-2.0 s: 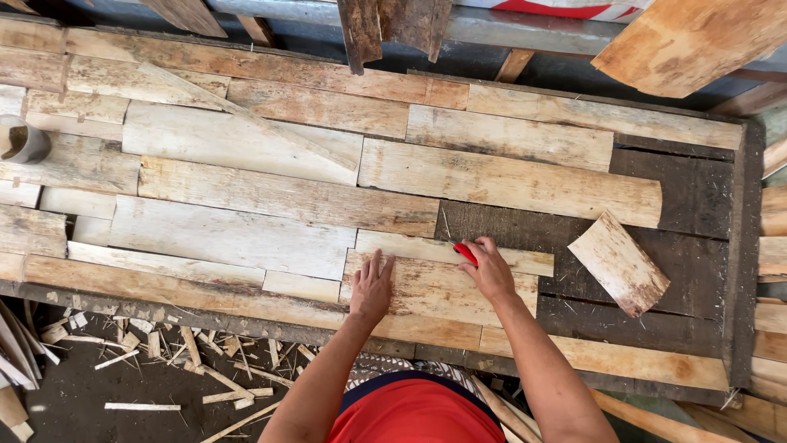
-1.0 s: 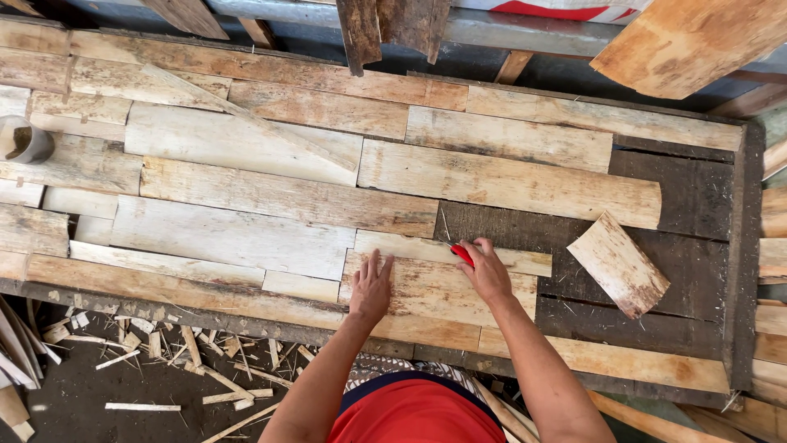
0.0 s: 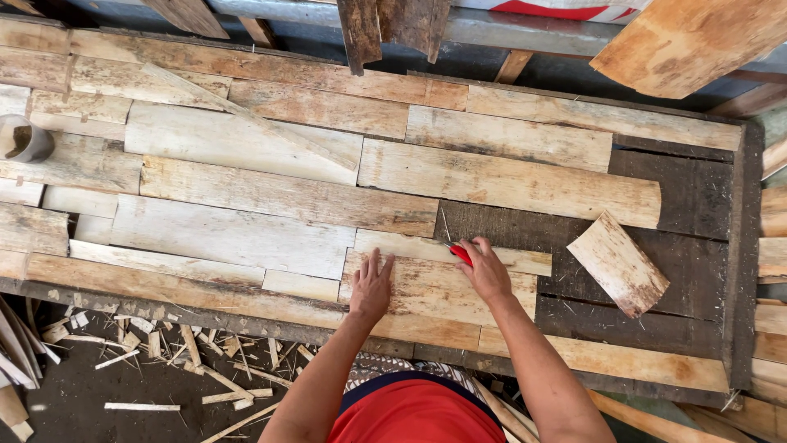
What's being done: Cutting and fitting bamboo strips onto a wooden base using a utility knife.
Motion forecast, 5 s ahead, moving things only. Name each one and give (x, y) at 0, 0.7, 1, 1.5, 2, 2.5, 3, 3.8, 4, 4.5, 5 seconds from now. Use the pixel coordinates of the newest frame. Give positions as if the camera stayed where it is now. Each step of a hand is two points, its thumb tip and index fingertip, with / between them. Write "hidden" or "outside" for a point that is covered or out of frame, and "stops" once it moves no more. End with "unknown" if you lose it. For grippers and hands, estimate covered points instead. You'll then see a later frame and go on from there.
red utility knife: (460, 253) (470, 255) (453, 258) (433, 254) (386, 218) (362, 212) (436, 225) (435, 260) stops
left hand: (388, 282)/(390, 254) (378, 287)/(399, 253) (385, 281)/(396, 253) (400, 275)/(393, 254) (394, 272)/(398, 243) (404, 276)/(401, 260) (407, 274)/(405, 239) (396, 266)/(415, 232) (399, 265)/(415, 232) stops
right hand: (455, 266)/(463, 241) (465, 258)/(470, 243) (452, 267)/(454, 254) (431, 266)/(441, 244) (391, 230)/(390, 203) (363, 212)/(366, 208) (432, 237)/(439, 212) (432, 284)/(445, 252) stops

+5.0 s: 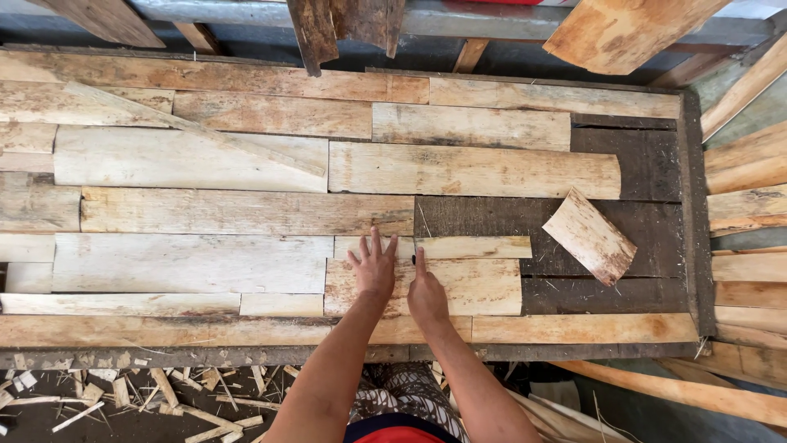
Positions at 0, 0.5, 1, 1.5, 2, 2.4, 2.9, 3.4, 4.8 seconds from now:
left hand: (385, 267)/(394, 233) (385, 266)/(394, 232) (387, 263)/(395, 232) (383, 267)/(394, 231) (382, 266)/(393, 232) (385, 265)/(395, 232) (392, 260)/(396, 232) (398, 257)/(396, 235) (398, 257)/(398, 237)

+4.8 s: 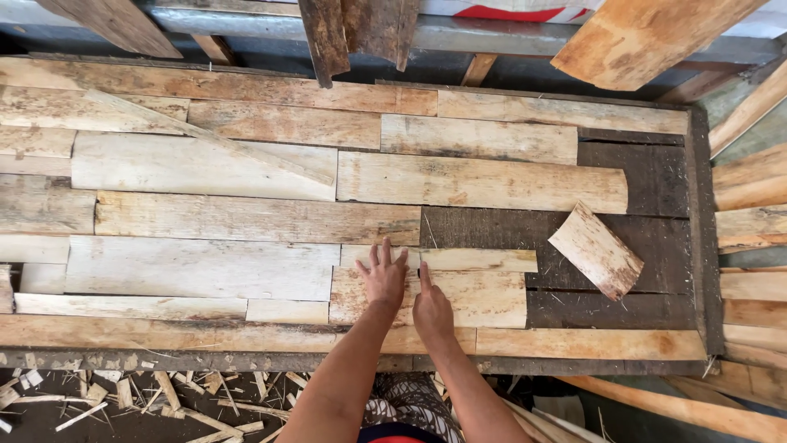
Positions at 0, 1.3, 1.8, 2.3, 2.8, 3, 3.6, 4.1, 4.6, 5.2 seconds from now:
red utility knife: (421, 271) (422, 284) (431, 272) (441, 247) (465, 235) (472, 223) (475, 237) (466, 239) (447, 242) (439, 247)
narrow pale bamboo strip: (439, 258) (440, 260) (440, 258) (440, 260) (463, 251) (470, 240) (469, 248) (467, 235) (461, 234) (459, 231)
left hand: (406, 269)/(405, 249) (406, 269)/(407, 249) (406, 268)/(406, 248) (407, 269)/(402, 243) (422, 265)/(422, 234) (427, 250)/(431, 223) (436, 257)/(444, 232) (417, 253)/(437, 228) (421, 255)/(433, 226) (420, 249)/(431, 225)
right hand: (424, 293)/(428, 261) (426, 307)/(430, 274) (427, 283)/(441, 254) (438, 270)/(450, 249) (464, 242)/(471, 242) (472, 231)/(480, 231) (474, 245)/(476, 236) (464, 251)/(470, 232) (445, 264)/(455, 234) (437, 264)/(449, 231)

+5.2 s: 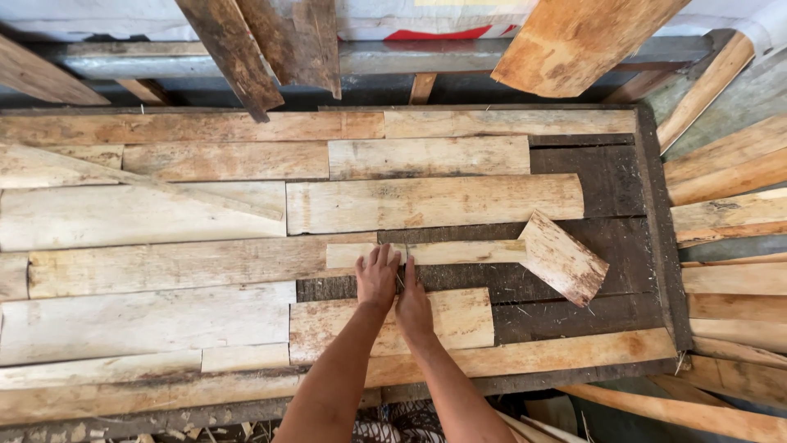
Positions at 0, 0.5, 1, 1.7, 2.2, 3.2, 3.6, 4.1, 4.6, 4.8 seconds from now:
red utility knife: (405, 273) (405, 275) (405, 275) (405, 274) (403, 275) (410, 271) (407, 265) (405, 284) (431, 291) (442, 263)
narrow pale bamboo strip: (425, 253) (426, 254) (425, 255) (425, 256) (425, 255) (425, 255) (424, 255) (365, 256) stops
right hand: (404, 291)/(413, 256) (402, 292)/(414, 261) (402, 291)/(414, 259) (407, 292)/(413, 259) (406, 296)/(412, 263) (408, 296)/(419, 261) (410, 285)/(417, 252) (408, 303)/(413, 270) (426, 305)/(442, 272) (435, 281)/(448, 260)

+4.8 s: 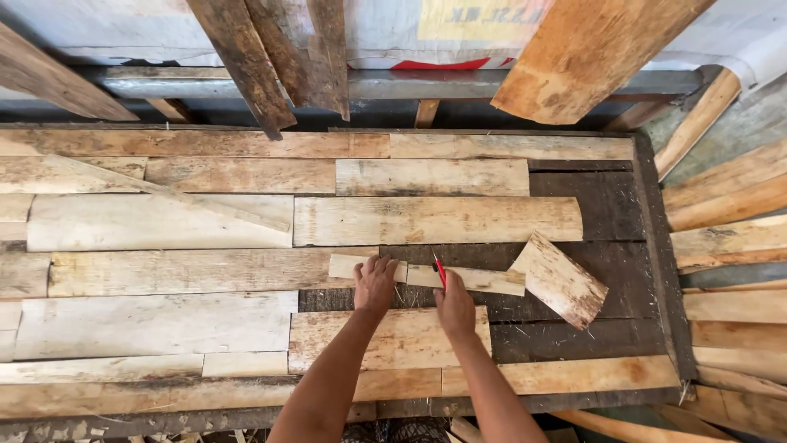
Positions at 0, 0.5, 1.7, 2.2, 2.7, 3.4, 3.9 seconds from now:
red utility knife: (440, 272) (443, 263) (442, 278) (432, 286) (430, 288) (430, 309) (455, 303)
narrow pale bamboo strip: (368, 268) (366, 278) (388, 266) (389, 268) (388, 269) (388, 270) (392, 284)
narrow bamboo strip offcut: (466, 279) (470, 285) (469, 354) stops
left hand: (390, 282)/(394, 261) (395, 280)/(392, 258) (402, 293)/(415, 269) (407, 302)/(417, 268) (403, 300)/(418, 268) (398, 296)/(417, 268) (401, 288)/(410, 264)
right hand: (433, 290)/(446, 269) (447, 274)/(454, 271) (439, 287)/(444, 271) (430, 301)/(442, 278) (426, 304)/(441, 279) (431, 327)/(441, 301) (457, 316)/(459, 311)

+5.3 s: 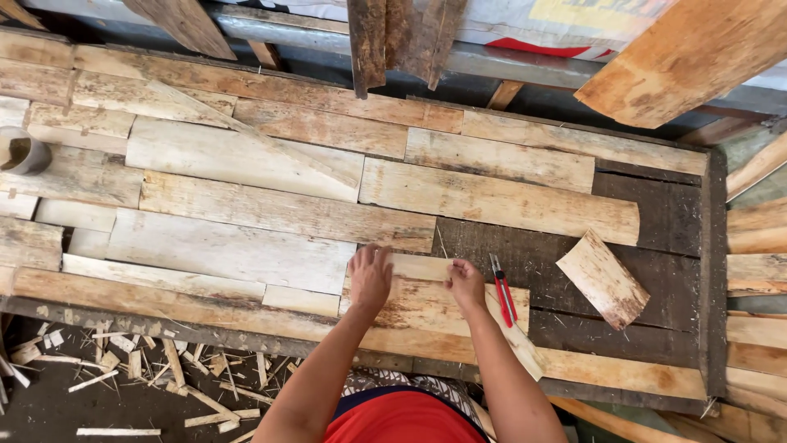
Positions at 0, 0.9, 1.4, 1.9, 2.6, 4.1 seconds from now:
narrow pale bamboo strip: (414, 267) (402, 260) (398, 260) (397, 259) (398, 260) (388, 255)
left hand: (391, 264)/(388, 246) (372, 283)/(369, 261) (373, 282)/(366, 257) (373, 283)/(365, 257) (374, 283)/(364, 257) (375, 258)/(374, 263)
right hand: (449, 266)/(450, 262) (437, 260)/(443, 258) (432, 261)/(438, 256) (433, 261)/(439, 256) (433, 261)/(438, 256) (424, 272)/(424, 267)

